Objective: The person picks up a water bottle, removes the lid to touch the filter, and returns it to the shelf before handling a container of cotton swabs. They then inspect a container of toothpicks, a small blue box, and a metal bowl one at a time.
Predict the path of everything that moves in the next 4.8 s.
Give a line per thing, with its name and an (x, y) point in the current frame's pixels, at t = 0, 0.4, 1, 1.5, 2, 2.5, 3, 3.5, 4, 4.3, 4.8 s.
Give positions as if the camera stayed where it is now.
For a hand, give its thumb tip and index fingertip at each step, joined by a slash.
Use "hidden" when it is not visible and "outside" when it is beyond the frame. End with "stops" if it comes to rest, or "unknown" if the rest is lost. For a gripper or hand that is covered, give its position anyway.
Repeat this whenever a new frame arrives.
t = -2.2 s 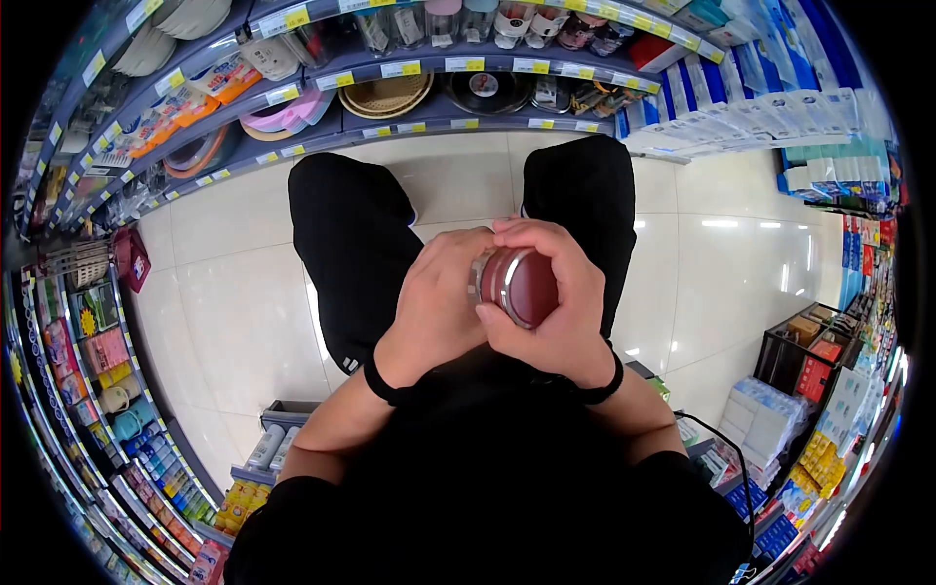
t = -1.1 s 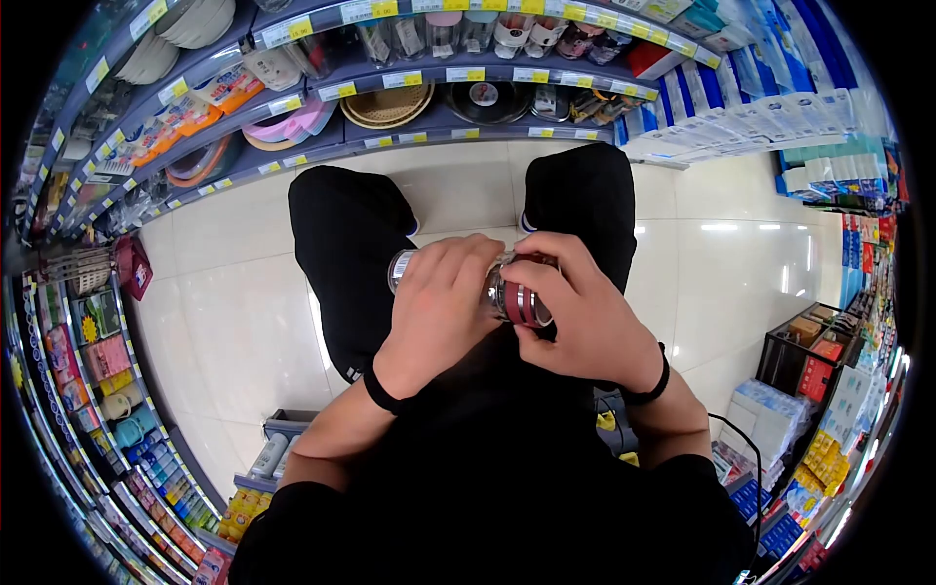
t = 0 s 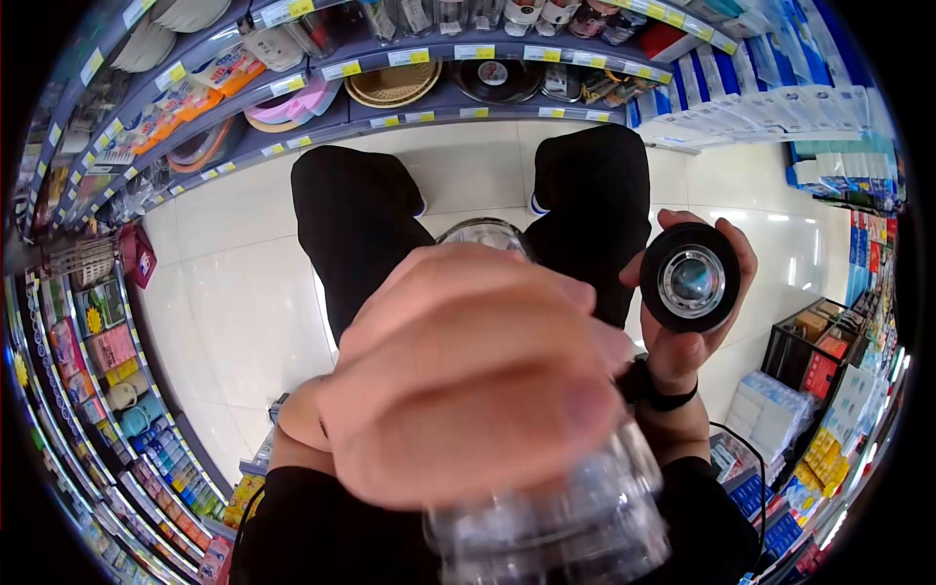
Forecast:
clear water bottle: (529, 468) (549, 413) (534, 300) (495, 291) (460, 368) (489, 351) (479, 418) (491, 323) (495, 316) (496, 327) (498, 273)
maroon bottle lid with silver rings: (690, 278) (678, 293) (657, 303) (577, 301) (507, 370) (527, 346) (508, 425) (540, 312) (543, 306) (532, 324) (527, 255)
left hand: (593, 417)/(590, 366) (618, 450)/(636, 437) (548, 322)/(529, 229) (509, 307)/(536, 243) (462, 407)/(518, 355) (520, 379)/(530, 295) (484, 459)/(529, 423) (524, 351)/(522, 267) (512, 336)/(523, 268) (522, 355)/(534, 280) (516, 300)/(510, 231)
right hand: (688, 349)/(721, 204) (662, 390)/(719, 218) (632, 377)/(677, 230) (559, 338)/(548, 281) (524, 390)/(497, 408) (497, 373)/(502, 319) (511, 439)/(512, 455) (544, 363)/(513, 283) (534, 352)/(527, 263) (513, 343)/(510, 290) (506, 268)/(504, 219)

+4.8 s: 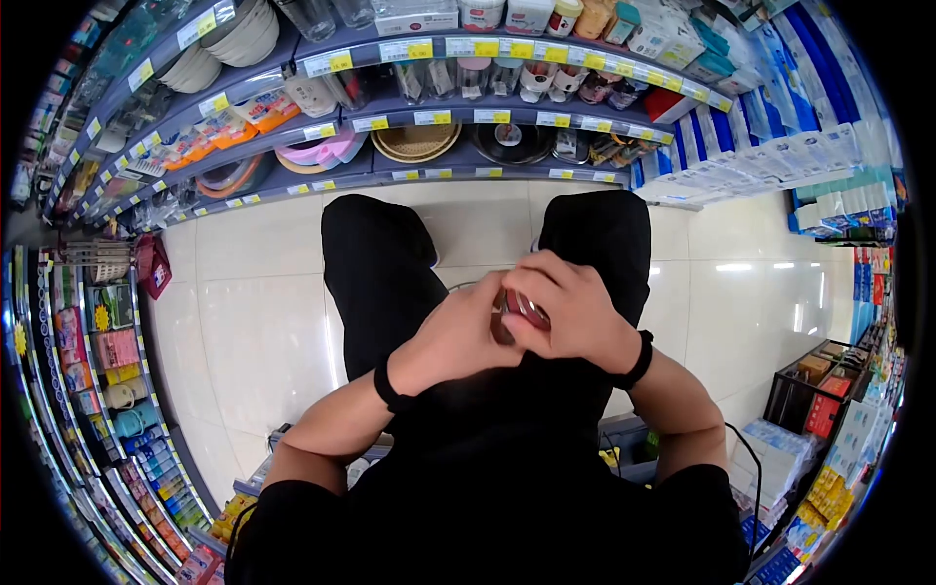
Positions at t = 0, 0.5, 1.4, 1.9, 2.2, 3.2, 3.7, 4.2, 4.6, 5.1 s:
clear water bottle: (502, 322) (372, 119) (365, 92) (369, 87) (370, 87) hidden hidden (361, 97) stops
maroon bottle lid with silver rings: (526, 307) (349, 98) (351, 80) (357, 78) (357, 80) hidden hidden (352, 84) stops
round clear cotton swab container: (481, 13) (481, 13) (481, 13) (481, 13) (481, 13) (483, 3) (488, 13) (547, 223) (522, 263) (518, 253)
left hand: (516, 345)/(514, 287) (395, 118)/(364, 99) (389, 83)/(361, 73) (391, 73)/(371, 68) (387, 78)/(369, 74) (494, 22)/(490, 0) (505, 29)/outside (557, 260)/(528, 154) (513, 307)/(480, 226) (507, 301)/(466, 222)
right hand: (508, 318)/(509, 276) (575, 228)/(580, 216) (581, 215)/(580, 224) (577, 210)/(578, 220) (577, 213)/(579, 223) (582, 220)/(585, 229) (578, 225)/(581, 233) (604, 215)/(536, 191) (533, 288)/(564, 230) (541, 283)/(562, 227)

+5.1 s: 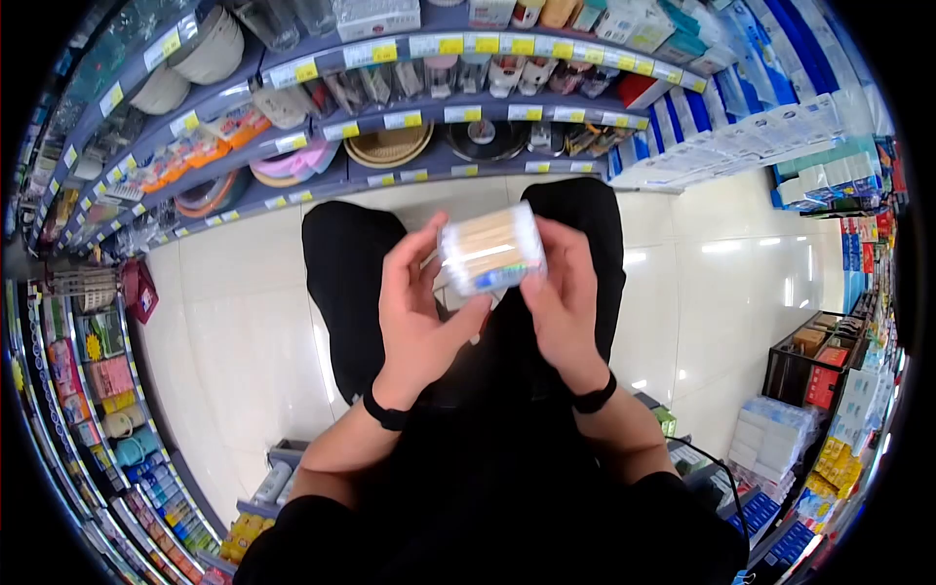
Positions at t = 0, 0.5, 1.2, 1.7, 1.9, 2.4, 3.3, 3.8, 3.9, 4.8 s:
round clear cotton swab container: (491, 250) (462, 197) outside outside outside outside outside hidden hidden hidden
peach toothpick container: (557, 13) (557, 13) (557, 13) (557, 13) (557, 13) (557, 13) (574, 41) (499, 240) (494, 252) (499, 277)
clear plastic toothpick cap: outside outside outside outside outside outside (582, 35) (502, 236) (495, 248) (507, 293)
left hand: (485, 301)/(435, 223) (465, 221)/(432, 155) outside outside (455, 5)/outside (526, 5)/outside (594, 53)/(600, 2) (506, 252)/(492, 196) (496, 266)/(484, 209) (448, 298)/(419, 244)
right hand: (517, 279)/(535, 220) (477, 247)/(471, 211) (452, 201)/(452, 190) (456, 209)/(456, 196) (454, 214)/(454, 201) (457, 216)/(457, 200) (482, 191)/(480, 181) (536, 229)/(504, 184) (525, 247)/(499, 197) (490, 301)/(515, 220)

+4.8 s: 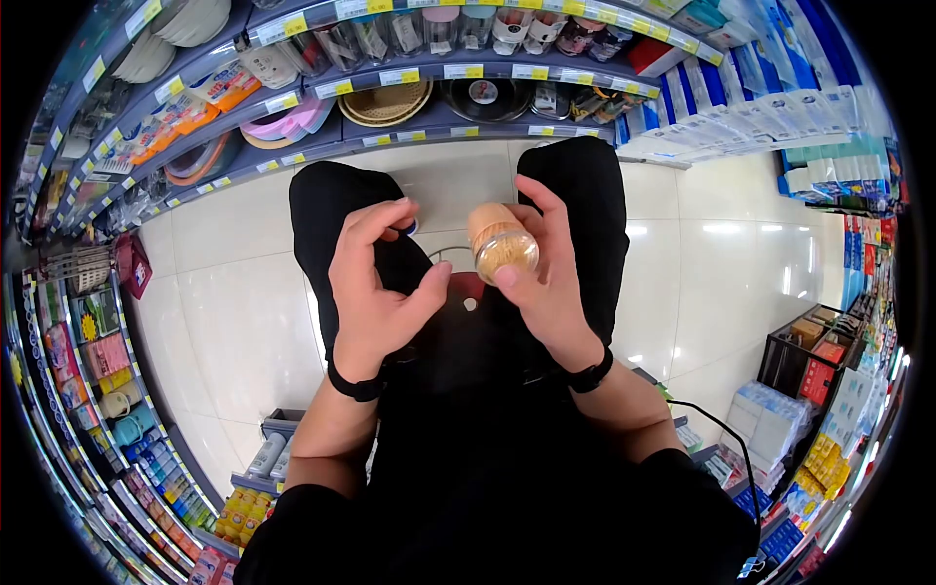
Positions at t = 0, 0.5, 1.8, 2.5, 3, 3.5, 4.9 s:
peach toothpick container: (499, 240) (561, 239) (489, 245) (480, 272) (494, 293) (507, 283) (486, 269)
clear plastic toothpick cap: (507, 257) (551, 276) (500, 246) (508, 257) (561, 274) (587, 243) (538, 261)
left hand: (441, 262)/(408, 198) (426, 250)/(396, 201) (461, 276)/(462, 215) (485, 296)/(485, 232) (490, 308)/(500, 256) (492, 310)/(498, 241) (485, 293)/(489, 234)
right hand: (488, 266)/(519, 176) (506, 301)/(622, 187) (509, 241)/(503, 190) (492, 259)/(492, 233) (548, 270)/(541, 237) (637, 226)/(554, 209) (510, 286)/(520, 218)

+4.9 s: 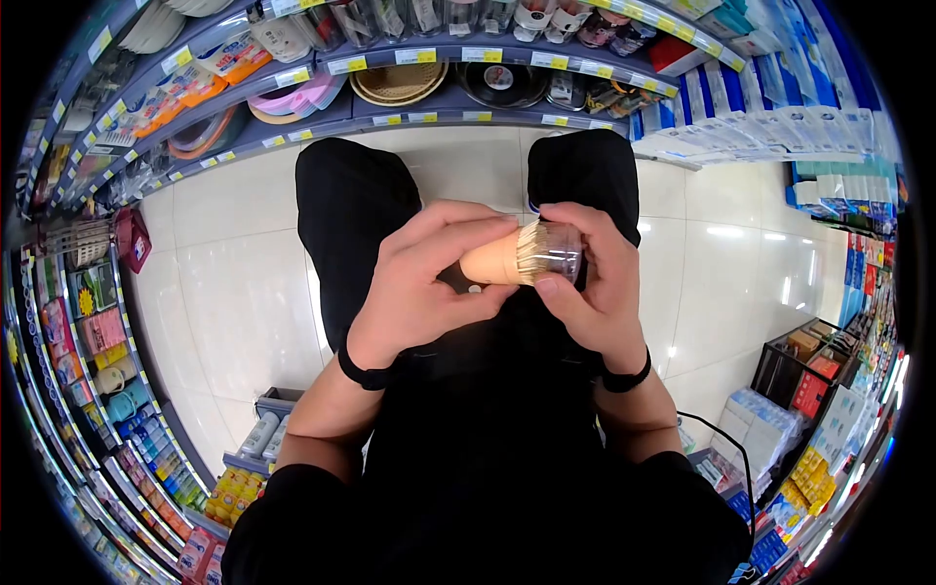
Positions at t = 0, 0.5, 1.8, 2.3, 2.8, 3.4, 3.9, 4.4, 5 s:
clear plastic toothpick cap: (559, 253) (586, 254) (551, 239) stops
left hand: (500, 283)/(510, 221) (510, 288)/(514, 223) (513, 246)/(516, 226) (512, 241)/(515, 223) (500, 233)/(512, 223) (501, 229)/(515, 217) (505, 229)/(515, 218) (528, 272)/(517, 211) (528, 268)/(507, 209)
right hand: (528, 277)/(543, 208) (551, 280)/(568, 210) (556, 213)/(529, 215) (560, 210)/(535, 223) (555, 208)/(525, 220) (559, 208)/(537, 218) (547, 218)/(533, 221) (550, 222)/(530, 224) (550, 235)/(534, 219)

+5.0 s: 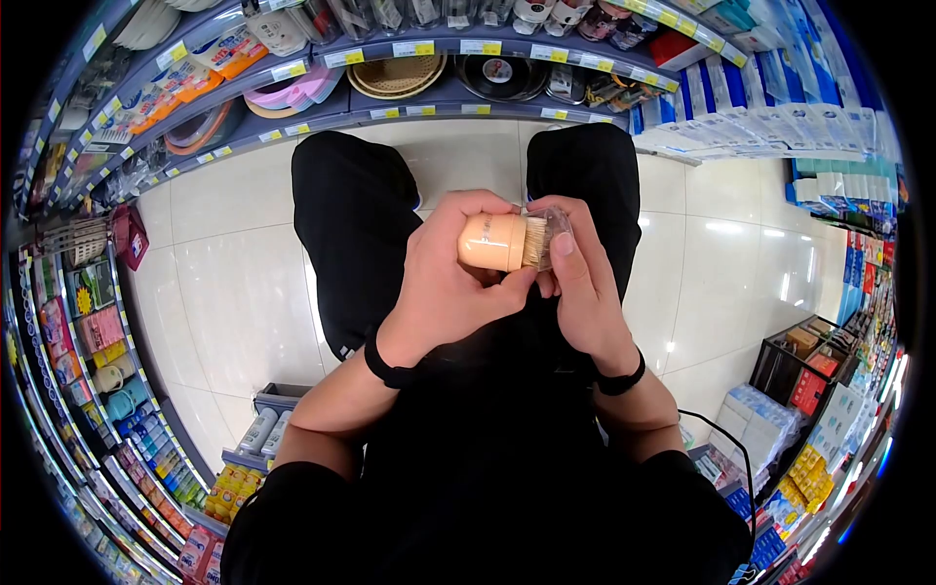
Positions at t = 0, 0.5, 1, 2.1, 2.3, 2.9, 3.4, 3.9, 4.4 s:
peach toothpick container: (500, 243) (501, 244) (512, 248) (521, 263) (522, 262) (536, 279) (517, 274) (534, 251) (513, 246)
clear plastic toothpick cap: (550, 238) (552, 239) (558, 242) (562, 257) (561, 253) (577, 283) (567, 277) (559, 252) (508, 255)
left hand: (528, 263)/(507, 203) (529, 275)/(517, 208) (541, 281)/(525, 210) (530, 298)/(519, 219) (527, 299)/(516, 219) (523, 292)/(533, 225) (525, 304)/(521, 235) (514, 291)/(520, 200) (499, 276)/(530, 188)
right hand: (551, 230)/(534, 213) (544, 242)/(537, 210) (545, 260)/(551, 199) (525, 295)/(550, 204) (526, 298)/(547, 210) (532, 305)/(561, 219) (539, 298)/(559, 216) (527, 298)/(599, 186) (516, 288)/(578, 180)

